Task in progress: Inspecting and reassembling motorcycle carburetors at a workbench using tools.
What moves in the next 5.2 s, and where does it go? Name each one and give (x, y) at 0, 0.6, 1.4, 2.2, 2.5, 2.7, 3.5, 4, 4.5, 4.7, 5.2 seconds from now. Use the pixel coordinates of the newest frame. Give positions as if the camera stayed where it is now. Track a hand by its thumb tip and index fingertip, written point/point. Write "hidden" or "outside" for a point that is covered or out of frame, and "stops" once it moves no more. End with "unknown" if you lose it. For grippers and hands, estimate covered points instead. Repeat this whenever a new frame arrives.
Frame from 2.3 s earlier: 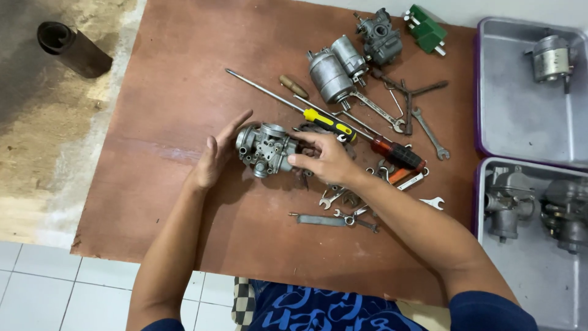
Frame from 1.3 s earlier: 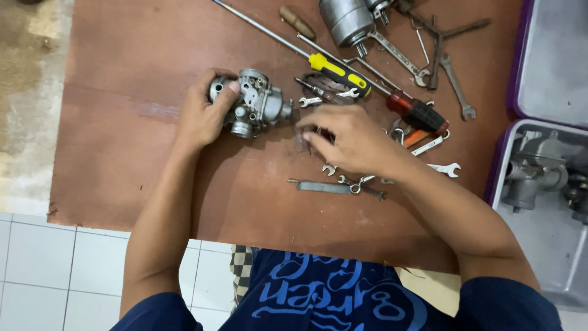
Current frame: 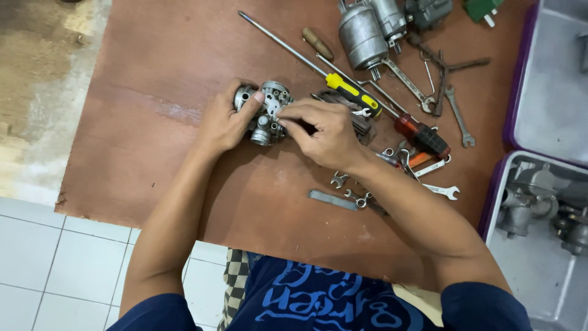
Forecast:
small red screwdriver with clear handle: (386, 159) (386, 159) (386, 159) (368, 148) (326, 108) (308, 105) (276, 116) (272, 117) (273, 121) (274, 122) (277, 123)
right hand: (283, 120)/(278, 118) (283, 123)/(272, 124) (365, 133)/(371, 131) (386, 154)/(388, 142) (359, 115)/(358, 105) (334, 99)/(329, 97) (285, 113)/(259, 101) (275, 115)/(243, 89) (279, 123)/(253, 97) (285, 120)/(247, 89) (277, 122)/(257, 96)

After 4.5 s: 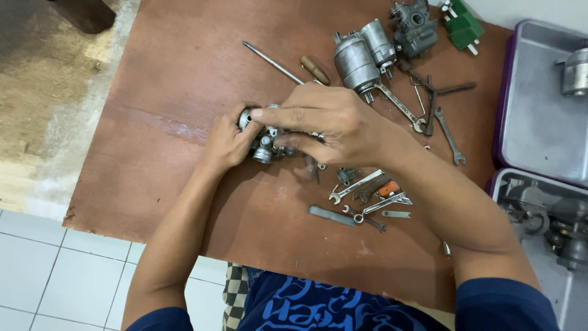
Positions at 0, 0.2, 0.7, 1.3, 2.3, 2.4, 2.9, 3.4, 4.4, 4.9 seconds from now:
small red screwdriver with clear handle: (280, 136) (281, 137) (284, 137) hidden (287, 136) (286, 137) (288, 149) (295, 157) (307, 171) (299, 180)
right hand: (283, 139)/(261, 116) (288, 137)/(257, 109) (282, 139)/(266, 115) (292, 134)/(268, 118) (299, 130)/(277, 125) (298, 134)/(277, 125) (321, 156)/(306, 146) (297, 144)/(295, 156) (319, 174)/(327, 168) (312, 191)/(310, 183)

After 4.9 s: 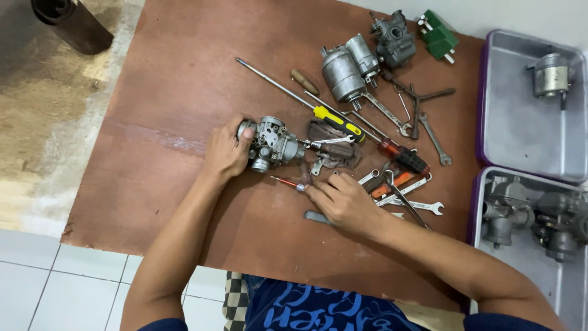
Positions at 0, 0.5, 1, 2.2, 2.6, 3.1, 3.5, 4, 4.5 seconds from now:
small red screwdriver with clear handle: (295, 185) (299, 180) (316, 181) stops
right hand: (308, 194)/(306, 186) (311, 194)/(312, 185) (276, 128)/(287, 124) (275, 132)/(286, 131) (274, 131)/(287, 131) (274, 128)/(286, 131) (275, 133)/(285, 133) stops

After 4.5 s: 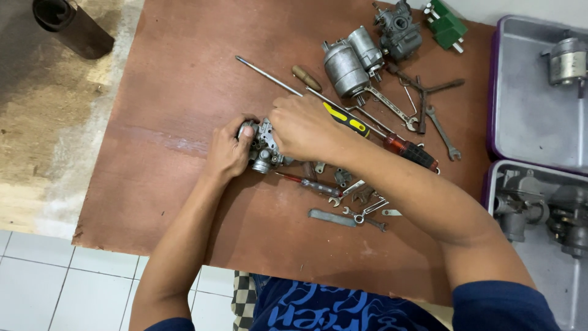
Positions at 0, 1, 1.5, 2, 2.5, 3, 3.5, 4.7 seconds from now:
right hand: (278, 132)/(287, 129) (275, 133)/(289, 129) (287, 160)/(289, 155) (295, 193)/(299, 191) (265, 152)/(264, 139) (266, 149)/(263, 140) stops

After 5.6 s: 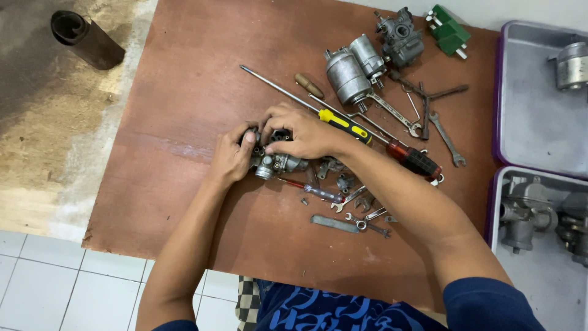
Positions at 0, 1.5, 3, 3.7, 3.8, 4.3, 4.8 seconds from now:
dirty brown rag: (338, 145) (338, 145) (338, 145) (340, 123) (343, 120) (285, 142) hidden
right hand: (267, 154)/(266, 144) (269, 151)/(265, 145) (304, 206)/(312, 208) (346, 105)/(345, 96) (351, 99)/(350, 89) (281, 146)/(279, 142) (268, 133)/(273, 133)

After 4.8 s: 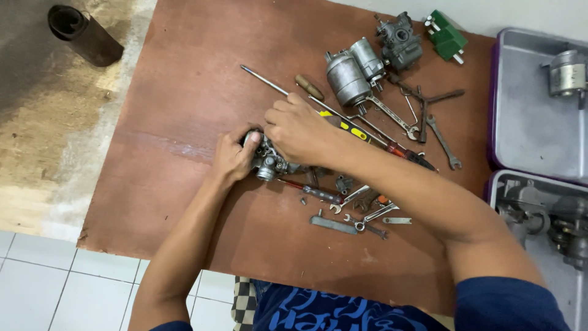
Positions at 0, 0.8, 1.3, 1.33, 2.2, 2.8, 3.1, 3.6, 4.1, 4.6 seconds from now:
silver carburetor body: (268, 157) (269, 162) (267, 158) (268, 158) (269, 159) (278, 153) (279, 159) (282, 161) (285, 161) (287, 163)
left hand: (257, 137)/(263, 131) (259, 137)/(263, 132) (258, 137)/(264, 134) (258, 137)/(264, 134) (257, 137)/(262, 135) (257, 139)/(264, 135) (262, 145)/(270, 134) (264, 146)/(275, 136) (269, 143)/(277, 137) (270, 148)/(279, 139)
right hand: (272, 136)/(276, 135) (282, 147)/(287, 147) (276, 136)/(278, 135) (276, 136)/(277, 135) (280, 142)/(281, 138) (338, 113)/(334, 106) (346, 111)/(345, 86) (357, 154)/(355, 137) (367, 186)/(360, 176) (351, 201)/(349, 187)

